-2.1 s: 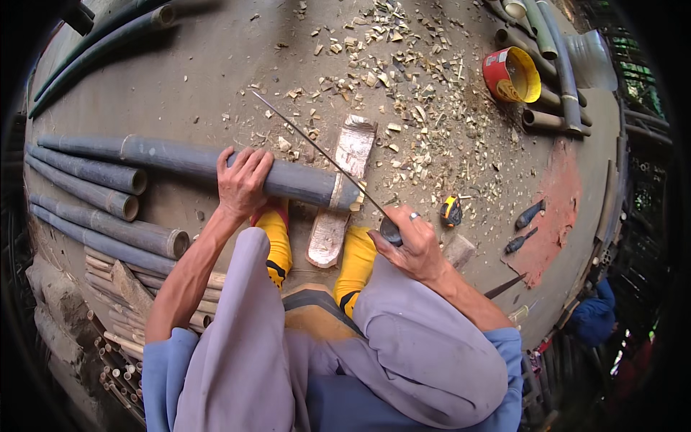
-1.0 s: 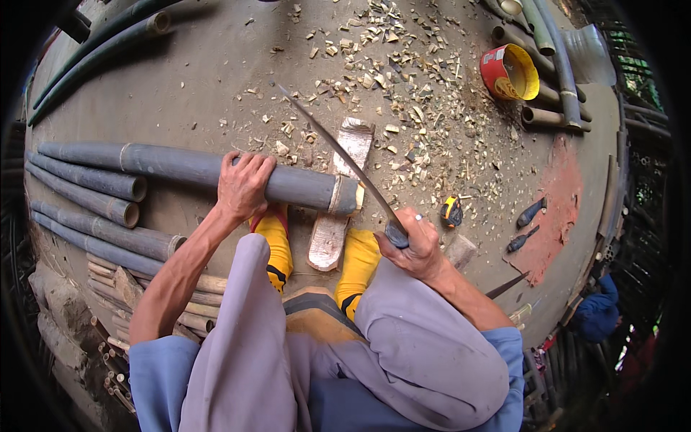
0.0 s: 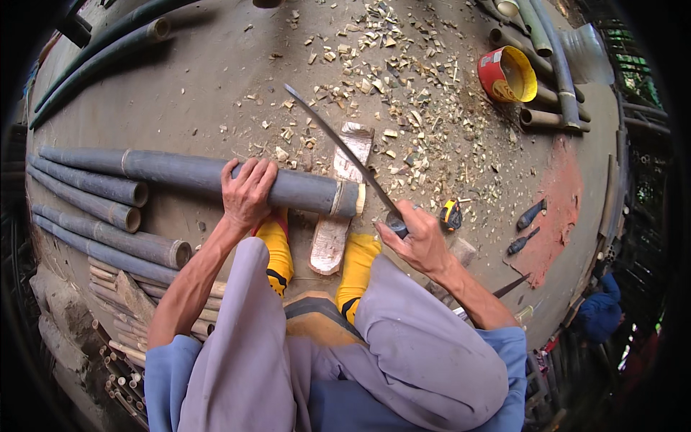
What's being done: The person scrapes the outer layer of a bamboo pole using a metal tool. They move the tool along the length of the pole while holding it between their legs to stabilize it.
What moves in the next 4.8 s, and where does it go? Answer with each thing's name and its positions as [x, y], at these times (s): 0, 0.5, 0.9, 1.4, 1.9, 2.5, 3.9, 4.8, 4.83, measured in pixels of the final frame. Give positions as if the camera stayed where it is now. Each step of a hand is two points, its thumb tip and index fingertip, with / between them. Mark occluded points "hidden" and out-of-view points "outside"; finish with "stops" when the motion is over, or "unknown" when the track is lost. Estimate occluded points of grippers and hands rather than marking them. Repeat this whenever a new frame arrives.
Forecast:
long dark bamboo pole: [197, 173] [198, 172] [198, 172] [194, 174] [196, 172] [197, 173] [319, 169] [383, 179] [382, 178]
long metal machete: [354, 160] [352, 180] [356, 182] [355, 165] [366, 178] [371, 166] [428, 198] [462, 219] [463, 225]
left hand: [262, 187]/[273, 165] [259, 200]/[268, 167] [259, 199]/[270, 166] [258, 194]/[267, 165] [260, 185]/[268, 161] [258, 195]/[266, 162] [265, 183]/[281, 140] [246, 180]/[262, 139] [238, 179]/[250, 139]
right hand: [380, 227]/[392, 209] [383, 224]/[392, 208] [385, 221]/[395, 210] [382, 220]/[393, 207] [384, 219]/[393, 206] [392, 223]/[398, 198] [408, 246]/[437, 220] [417, 259]/[451, 246] [418, 261]/[450, 250]

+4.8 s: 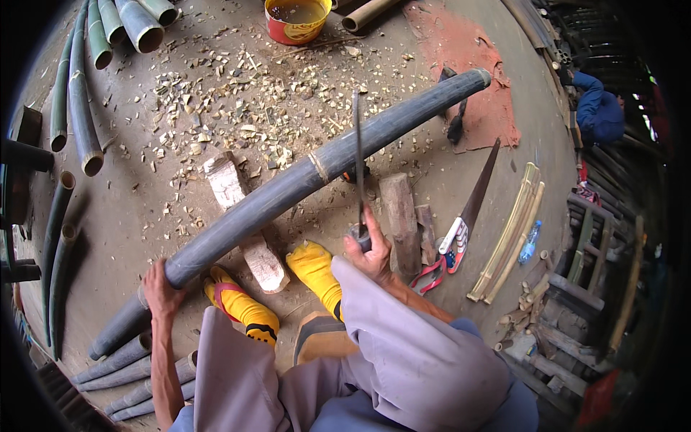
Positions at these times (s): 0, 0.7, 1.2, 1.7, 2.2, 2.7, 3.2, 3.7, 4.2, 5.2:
long dark bamboo pole: [283, 192] [321, 187] [295, 162] [332, 108] [323, 160] [330, 124] [329, 129] [328, 129] [329, 126] [334, 121]
long metal machete: [360, 173] [292, 179] [383, 143] [391, 151] [325, 164] [295, 191] [299, 185] [308, 172] [278, 198] [317, 176]
left hand: [188, 285]/[170, 255] [257, 285]/[242, 243] [176, 352]/[152, 317] [269, 208]/[253, 165] [232, 303]/[215, 278] [248, 255]/[225, 231] [248, 251]/[218, 233] [245, 247]/[217, 230] [243, 256]/[220, 237] [240, 257]/[217, 240]
right hand: [347, 238]/[368, 204] [327, 254]/[329, 212] [369, 165]/[382, 128] [367, 191]/[391, 154] [332, 233]/[341, 185] [315, 232]/[322, 230] [311, 211]/[312, 218] [316, 198]/[319, 206] [303, 221]/[307, 227] [306, 206]/[307, 218]

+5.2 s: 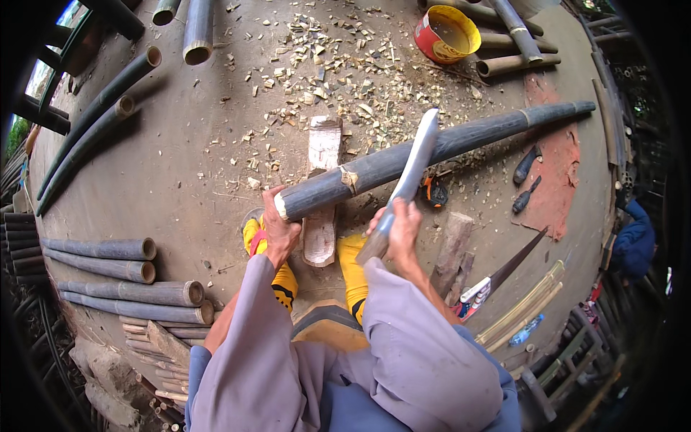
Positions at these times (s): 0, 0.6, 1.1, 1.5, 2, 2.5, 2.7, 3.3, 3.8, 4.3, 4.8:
long metal machete: [408, 184] [360, 187] [399, 177] [355, 185] [323, 201] [372, 169] [335, 185] [396, 167] [378, 170] [352, 172] [360, 174]
left hand: [293, 217]/[281, 191] [295, 213]/[277, 189] [290, 214]/[278, 188] [289, 218]/[277, 190] [290, 215]/[277, 187] [291, 214]/[283, 188] [291, 212]/[283, 188] [298, 222]/[284, 198] [296, 213]/[293, 181] [301, 218]/[294, 186] [303, 220]/[287, 188]
right hand: [386, 204]/[380, 214] [379, 209]/[375, 218] [381, 202]/[376, 214] [369, 211]/[368, 222] [344, 224]/[345, 233] [347, 228]/[363, 189] [348, 236]/[359, 198] [367, 214]/[387, 180] [360, 223]/[377, 186] [355, 230]/[367, 189] [366, 224]/[383, 187]

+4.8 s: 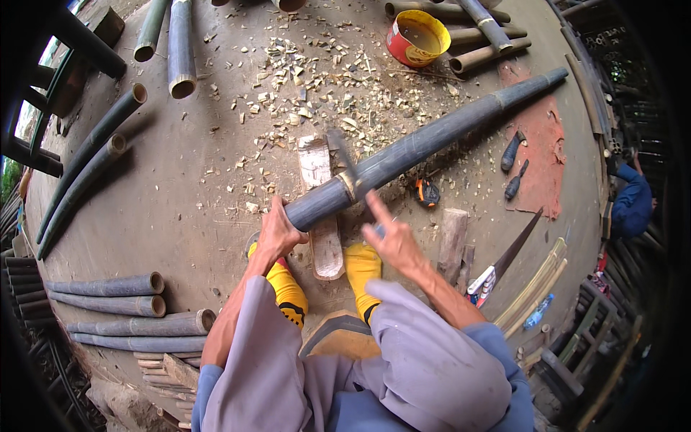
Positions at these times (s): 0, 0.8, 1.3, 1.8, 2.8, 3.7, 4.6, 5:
long metal machete: [356, 184] [359, 171] [343, 189] [328, 211] [345, 196] [358, 181] [359, 185] [373, 175]
right hand: [368, 231]/[380, 194] [360, 231]/[373, 191] [363, 235]/[372, 196] [361, 240]/[368, 202] [362, 234]/[372, 195] [364, 231]/[371, 192] [370, 225]/[383, 189] [371, 227]/[383, 190]

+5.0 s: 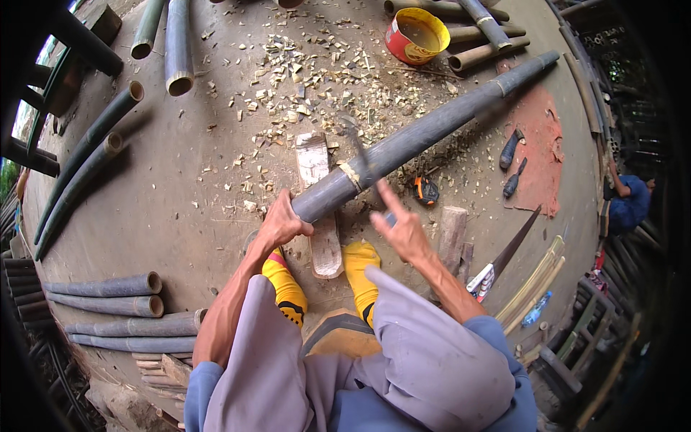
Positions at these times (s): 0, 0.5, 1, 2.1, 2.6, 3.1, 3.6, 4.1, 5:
long dark bamboo pole: [423, 133] [422, 131] [423, 129] [379, 179] [352, 176] [359, 174] [356, 177] [350, 178] [350, 183]
long metal machete: [369, 173] [336, 201] [329, 211] [374, 181] [364, 194] [404, 164] [396, 174] [378, 177] [378, 180]
left hand: [308, 229]/[293, 199] [308, 230]/[303, 207] [303, 227]/[302, 206] [250, 284]/[245, 252] [223, 282]/[216, 252] [223, 278]/[216, 249] [222, 281]/[215, 252] [220, 286]/[212, 258] [219, 287]/[213, 259]
right hand: [368, 226]/[380, 188] [362, 241]/[365, 203] [361, 240]/[363, 201] [381, 228]/[389, 192] [381, 230]/[381, 210] [395, 186]/[394, 197] [403, 186]/[402, 194] [385, 197]/[385, 206] [388, 190]/[386, 197]

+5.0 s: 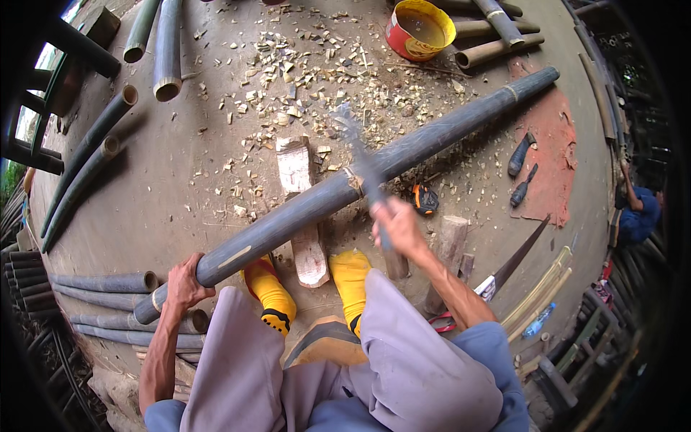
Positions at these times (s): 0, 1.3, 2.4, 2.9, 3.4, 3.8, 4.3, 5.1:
long dark bamboo pole: [345, 186] [348, 184] [350, 182] [352, 174] [357, 175] [353, 173] stops
long metal machete: [371, 186] [398, 178] [361, 182] [403, 160] [376, 166] [369, 174] [409, 153] [415, 153]
left hand: [210, 289]/[205, 261] [209, 288]/[201, 259] [226, 279]/[215, 251] [227, 280]/[219, 252] [225, 277]/[216, 249] [226, 278]/[219, 253] [225, 272]/[217, 249] [227, 278]/[226, 256]
right hand: [381, 197]/[380, 204] [376, 203]/[375, 213] [359, 236]/[366, 196] [385, 208]/[403, 172] [373, 221]/[380, 182] [377, 222]/[385, 183] [386, 204]/[401, 165] [387, 200]/[401, 161]

